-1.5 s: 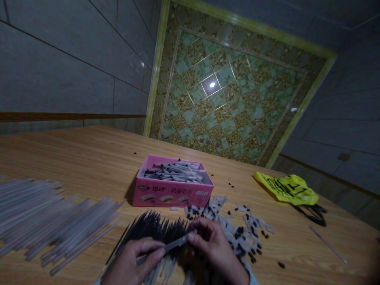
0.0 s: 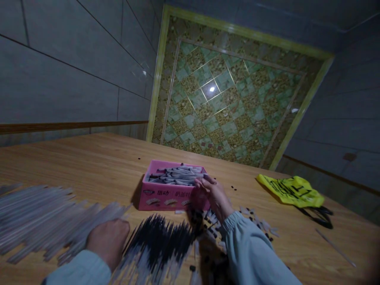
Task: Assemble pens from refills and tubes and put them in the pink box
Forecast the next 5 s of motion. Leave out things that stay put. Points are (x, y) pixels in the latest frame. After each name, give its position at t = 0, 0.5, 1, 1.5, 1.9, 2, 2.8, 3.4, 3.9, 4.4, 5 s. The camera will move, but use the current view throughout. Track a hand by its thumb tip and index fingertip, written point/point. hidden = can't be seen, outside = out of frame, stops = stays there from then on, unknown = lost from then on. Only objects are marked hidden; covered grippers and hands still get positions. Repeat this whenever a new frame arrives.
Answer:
translucent pen tube: hidden (144, 214) (160, 239) (155, 231) (155, 231) (155, 231) (158, 241) (155, 235) stops
black pen refill: hidden hidden hidden hidden (205, 240) (204, 241) (185, 238) hidden hidden hidden hidden
left hand: (118, 237)/(125, 235) (139, 224)/(144, 222) (166, 236)/(163, 230) (156, 233)/(156, 229) (155, 232)/(156, 229) (156, 233)/(156, 229) (160, 240)/(159, 237) (156, 237)/(155, 233) (158, 235)/(157, 233) stops
right hand: (200, 179)/(204, 177) (194, 230)/(194, 222) (183, 266)/(181, 270) (186, 259)/(179, 256) (210, 244)/(211, 239) (207, 246)/(208, 241) (191, 243)/(187, 240) (197, 259)/(196, 259) (187, 239)/(185, 234) (186, 240)/(185, 235) (189, 235)/(182, 227)

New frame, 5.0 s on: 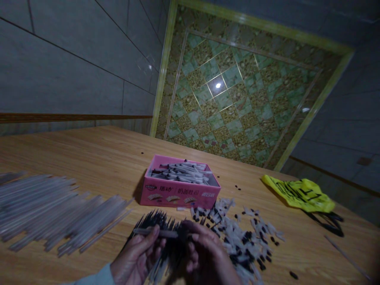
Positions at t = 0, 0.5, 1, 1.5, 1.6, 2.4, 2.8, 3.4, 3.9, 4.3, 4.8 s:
left hand: (160, 232)/(157, 230) (161, 232)/(157, 231) (167, 235)/(158, 233) (170, 234)/(161, 239) (170, 236)/(159, 239) (165, 232)/(158, 237) (166, 232)/(159, 237) (166, 233)/(158, 235) (165, 231)/(156, 235) (168, 237)/(159, 237) (166, 233)/(158, 234)
right hand: (192, 235)/(185, 225) (189, 240)/(189, 235) (183, 243)/(186, 241) (184, 244)/(186, 247) (185, 243)/(187, 251) (179, 248)/(184, 259) (182, 245)/(187, 259) (185, 241)/(186, 261) (183, 250)/(181, 250) (190, 233)/(190, 262) (182, 242)/(186, 254)

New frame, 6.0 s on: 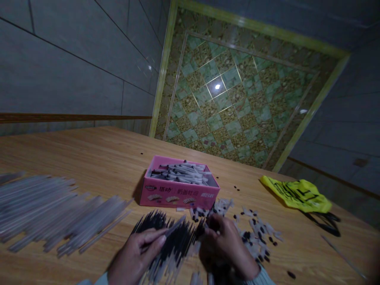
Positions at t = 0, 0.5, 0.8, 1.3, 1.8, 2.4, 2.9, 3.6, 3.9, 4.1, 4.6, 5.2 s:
translucent pen tube: (165, 234) (170, 240) (172, 242) (172, 245) (171, 246) (182, 218) (182, 220) (186, 173) hidden hidden hidden hidden
small pen cap: (207, 226) (197, 225) (195, 231) (192, 235) hidden hidden hidden hidden hidden hidden hidden hidden
bunch of translucent tubes: (92, 223) (92, 223) (92, 223) (92, 223) (92, 223) (82, 224) (85, 229) (83, 236) (92, 240) stops
translucent pen tube: hidden hidden hidden hidden hidden hidden hidden (132, 220) (132, 219) (134, 211) (142, 207) (152, 226)
left hand: (167, 236)/(174, 229) (168, 242)/(175, 236) (170, 243)/(176, 239) (173, 246)/(173, 264) (167, 249)/(175, 246) (135, 215)/(137, 196) (127, 218)/(118, 204) (124, 230)/(126, 226) (122, 230)/(122, 230) (120, 226)/(122, 229) (134, 218)/(135, 225) (159, 226)/(158, 224)
right hand: (209, 230)/(207, 229) (200, 225)/(194, 221) (196, 231)/(190, 222) (195, 230)/(192, 232) (193, 231)/(193, 242) (206, 214)/(205, 214) (206, 215)/(205, 214) (201, 168)/(200, 166) (199, 201)/(197, 197) (188, 260)/(180, 254) (177, 269)/(176, 266) unknown

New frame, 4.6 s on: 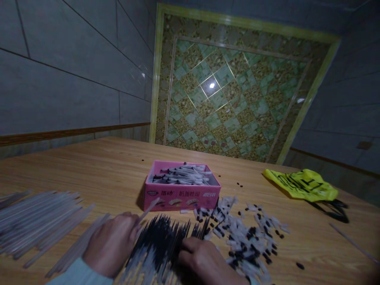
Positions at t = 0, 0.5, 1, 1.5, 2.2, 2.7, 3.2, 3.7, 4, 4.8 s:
translucent pen tube: (145, 213) (156, 230) (160, 239) (161, 248) (159, 240) (160, 243) (160, 244) (159, 244) stops
left hand: (138, 224)/(140, 231) (163, 229)/(162, 227) (168, 235)/(165, 236) (168, 246)/(164, 241) (165, 244)/(162, 236) (172, 243)/(163, 238) (173, 241)/(165, 240) (172, 239)/(164, 242) (172, 243)/(164, 245) (173, 240)/(167, 244)

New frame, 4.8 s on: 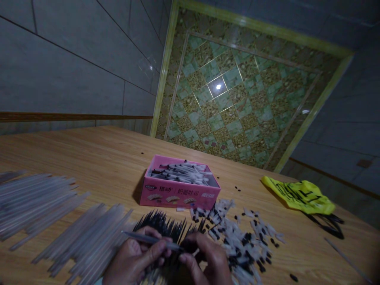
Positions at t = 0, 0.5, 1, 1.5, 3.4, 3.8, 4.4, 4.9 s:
translucent pen tube: (152, 241) (154, 244) (153, 242) (156, 244) (176, 250) (176, 246) (187, 176) hidden
left hand: (170, 239)/(163, 242) (171, 244)/(164, 246) (171, 242)/(164, 244) (172, 246)/(165, 246) unknown
right hand: (182, 256)/(183, 250) (186, 249)/(188, 269) (180, 260)/(183, 260) (189, 240)/(192, 267) (195, 243)/(195, 245) (194, 238)/(194, 238) (203, 174)/(206, 170) (198, 230)/(192, 226)

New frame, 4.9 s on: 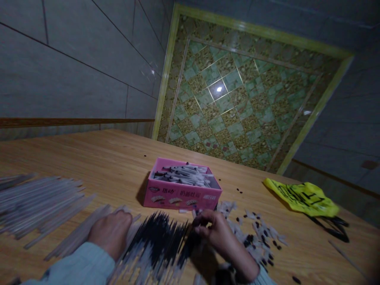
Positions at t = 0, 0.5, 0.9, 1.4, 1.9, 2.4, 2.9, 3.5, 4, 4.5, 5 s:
translucent pen tube: (134, 219) (159, 227) (158, 228) (162, 233) (167, 241) (166, 237) (167, 238) (169, 239) (170, 243) stops
black pen refill: hidden hidden (202, 225) (222, 232) (218, 229) hidden hidden hidden hidden hidden hidden
left hand: (121, 225)/(126, 228) (165, 222)/(163, 220) (158, 227)/(159, 224) (166, 236)/(174, 231) (166, 243)/(177, 239) (168, 243)/(175, 233) (168, 245)/(174, 232) (168, 247)/(174, 237) (170, 250)/(179, 243) stops
right hand: (200, 231)/(194, 227) (188, 262)/(180, 264) (202, 230)/(201, 228) (236, 231)/(241, 227) (229, 229)/(234, 225) (208, 232)/(202, 227) (228, 231)/(224, 231) (212, 233)/(209, 232) (202, 226)/(198, 222) (202, 224)/(201, 226) (198, 222)/(197, 231)

